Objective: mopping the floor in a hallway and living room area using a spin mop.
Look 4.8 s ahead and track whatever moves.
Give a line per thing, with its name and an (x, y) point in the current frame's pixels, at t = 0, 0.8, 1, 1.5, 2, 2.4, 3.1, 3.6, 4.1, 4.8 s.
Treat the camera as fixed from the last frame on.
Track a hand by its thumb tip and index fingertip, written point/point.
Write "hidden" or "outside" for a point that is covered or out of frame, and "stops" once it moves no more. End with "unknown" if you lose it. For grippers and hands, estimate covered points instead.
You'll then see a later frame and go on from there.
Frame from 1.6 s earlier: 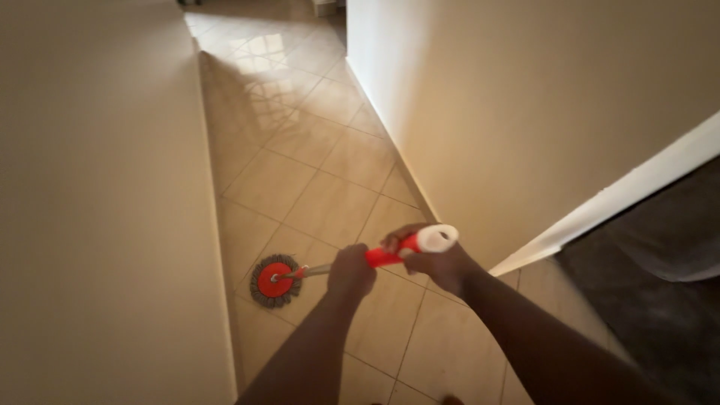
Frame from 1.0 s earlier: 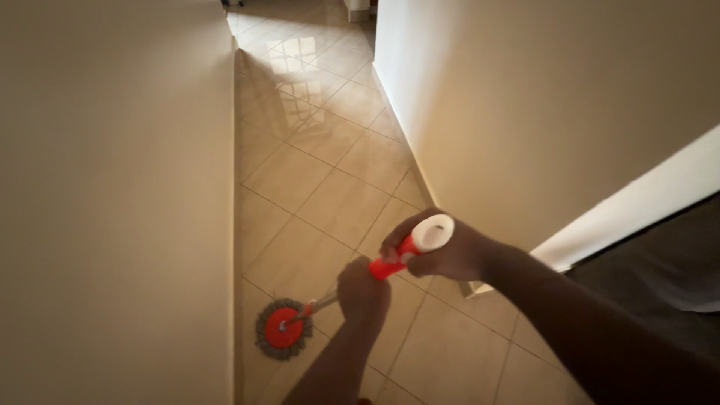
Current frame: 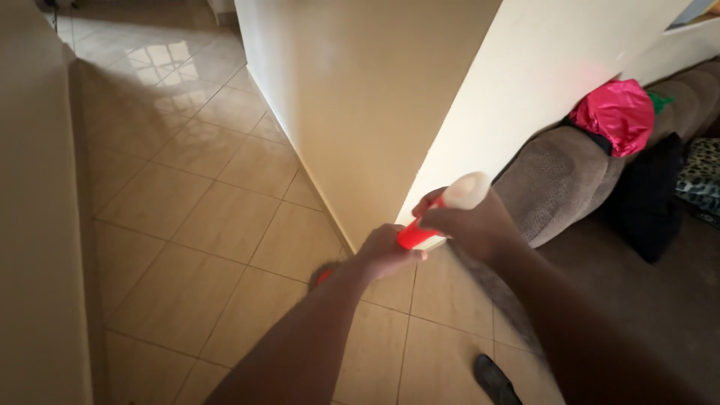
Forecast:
red spin mop with steel handle: (388, 245) (227, 251) (188, 270) (189, 292) (304, 241) (389, 234) (326, 276) (151, 355) outside outside
left hand: (424, 258)/(412, 248) (263, 258)/(259, 257) (230, 272)/(228, 273) (247, 272)/(236, 283) (351, 232)/(340, 244) (424, 235)/(410, 234) (356, 291)/(344, 284) (198, 357)/(193, 342) outside outside/(602, 402)
right hand: (424, 222)/(424, 215) (260, 242)/(251, 227) (219, 272)/(209, 255) (228, 269)/(208, 260) (344, 239)/(337, 228) (416, 215)/(416, 208) (379, 265)/(372, 253) (169, 375)/(149, 357) outside outside

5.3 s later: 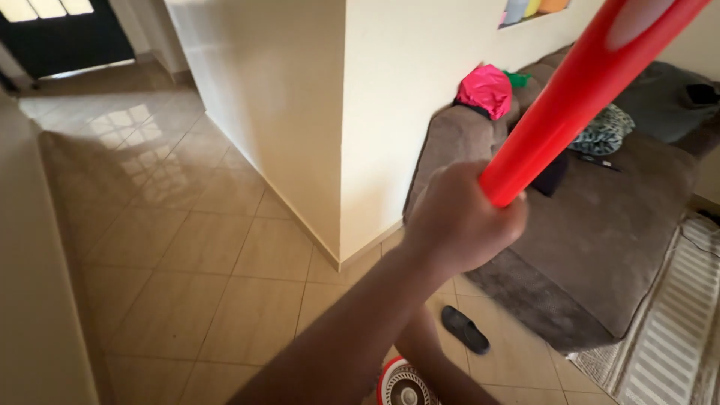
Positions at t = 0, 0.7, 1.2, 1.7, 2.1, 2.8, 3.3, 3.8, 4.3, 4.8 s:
red spin mop with steel handle: (467, 231) (434, 259) (542, 278) (631, 281) (689, 247) outside (693, 229) (706, 247) (614, 312) (594, 379)
left hand: (521, 195)/(507, 202) (368, 285)/(373, 279) (461, 341)/(456, 325) (688, 344)/(632, 310) outside/(674, 303) outside/(467, 364) outside/(465, 364) outside (649, 351)/(621, 325) outside
right hand: (386, 305)/(390, 293) (379, 273)/(396, 275) (453, 287)/(484, 282) (486, 386)/(495, 356) (491, 385)/(488, 371) (570, 338)/(577, 324) (560, 327)/(568, 320) (507, 360)/(512, 353) (625, 366)/(595, 346) (653, 314)/(638, 317)

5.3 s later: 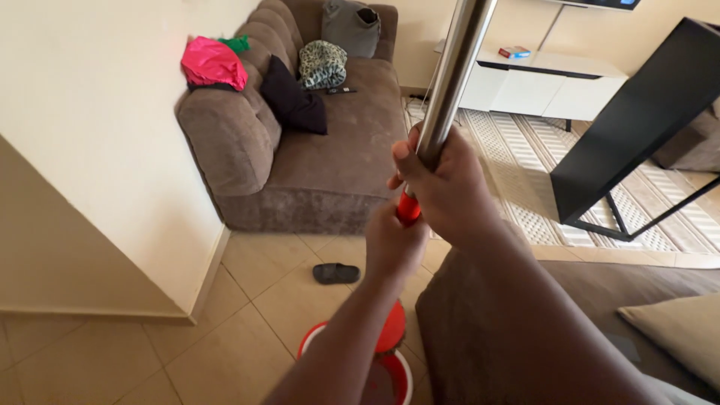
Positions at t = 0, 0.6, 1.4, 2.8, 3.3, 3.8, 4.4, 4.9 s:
red spin mop with steel handle: (409, 206) (443, 210) (463, 273) (405, 318) (414, 301) (415, 338) (463, 333) (460, 338)
left hand: (428, 213)/(425, 222) (455, 209)/(449, 215) (491, 204)/(488, 199) (464, 254)/(473, 256) (451, 287)/(448, 278) (469, 313)/(462, 296) (495, 318)/(489, 310) (491, 318)/(480, 301)
right hand: (395, 151)/(410, 149) (440, 154)/(444, 154) (490, 146)/(487, 157) (424, 234)/(452, 214) (417, 254)/(423, 258) (426, 260)/(429, 241) (480, 258)/(485, 271) (449, 306)/(462, 307)

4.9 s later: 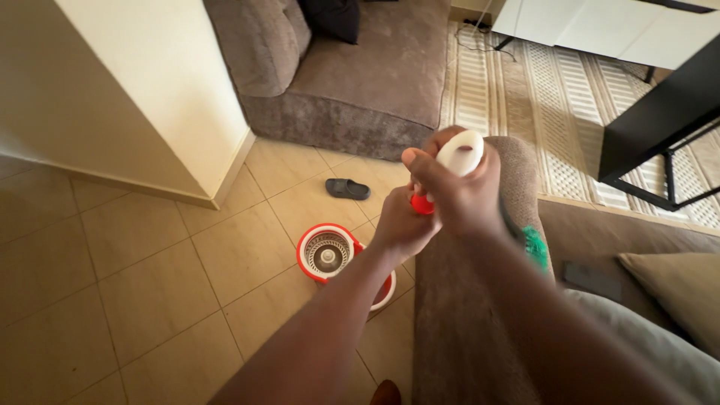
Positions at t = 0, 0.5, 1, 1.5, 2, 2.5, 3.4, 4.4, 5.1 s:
red spin mop with steel handle: (414, 214) (408, 208) (416, 188) (425, 181) (412, 214) (391, 228) (410, 165) (407, 193) (402, 232)
left hand: (452, 207)/(448, 195) (433, 203)/(423, 188) (457, 168)/(452, 148) (465, 180)/(470, 161) (449, 207)/(453, 202) (422, 223)/(417, 210) (452, 152)/(449, 137) (448, 187)/(448, 174) (433, 222)/(433, 207)
right hand: (401, 168)/(414, 173) (401, 160)/(415, 165) (403, 130)/(420, 144) (433, 103)/(451, 115) (420, 156)/(430, 171) (385, 180)/(395, 195) (393, 79)/(410, 101) (406, 118)/(420, 133) (396, 184)/(404, 192)

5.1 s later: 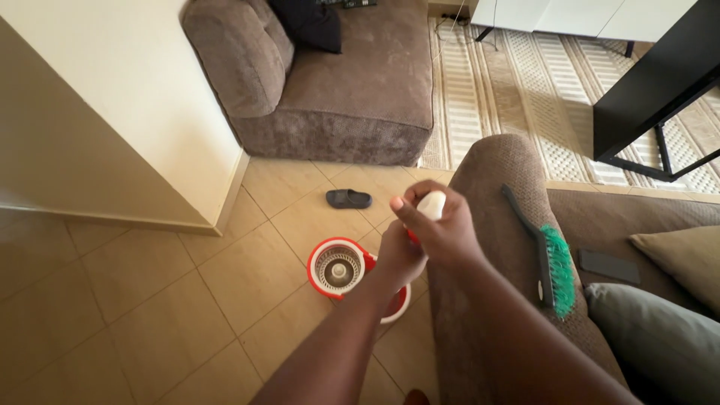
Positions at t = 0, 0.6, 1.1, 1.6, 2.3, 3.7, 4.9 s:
red spin mop with steel handle: (407, 245) (414, 204) (409, 222) (371, 212) (313, 135) (324, 143) (245, 125)
left hand: (436, 231)/(434, 216) (458, 165)/(443, 164) (444, 220)/(412, 187) (354, 219)/(357, 197) (321, 155)/(323, 150) (344, 135)/(336, 118) (300, 100)/(301, 105)
right hand: (397, 201)/(406, 207) (429, 224)/(417, 205) (413, 206)/(407, 199) (387, 152)/(394, 167) (290, 38)/(307, 59) (305, 100)/(314, 99) (214, 18)/(219, 9)

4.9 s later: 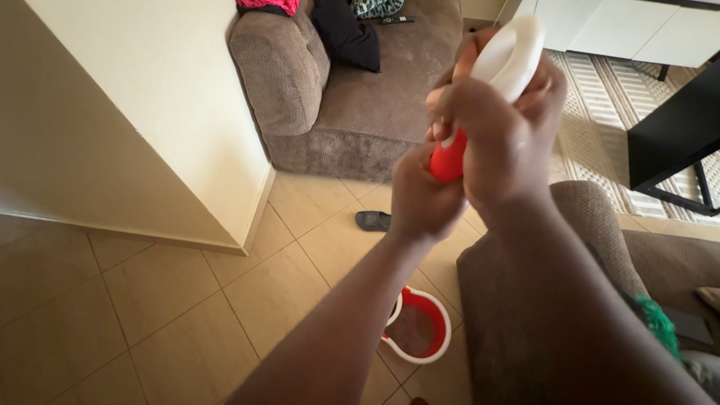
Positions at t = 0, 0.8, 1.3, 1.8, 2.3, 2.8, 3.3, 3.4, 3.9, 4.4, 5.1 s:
red spin mop with steel handle: (428, 197) (405, 237) (396, 252) (435, 211) (414, 239) (390, 269) (453, 181) (439, 192) (409, 228) (394, 264) (436, 221)
left hand: (474, 166)/(469, 168) (443, 229)/(440, 217) (423, 240)/(418, 234) (511, 174)/(511, 145) (453, 226)/(455, 211) (420, 258)/(421, 242) (516, 121)/(501, 82) (497, 130)/(490, 110) (451, 208)/(453, 185) (420, 249)/(409, 231) (500, 181)/(491, 145)
right hand: (453, 95)/(461, 85) (413, 198)/(420, 190) (393, 221)/(405, 205) (498, 73)/(492, 92) (416, 185)/(426, 185) (387, 245)/(398, 243) (542, 33)/(495, 45) (459, 54)/(456, 75) (408, 152)/(421, 161) (386, 239)/(396, 241) (455, 87)/(482, 75)

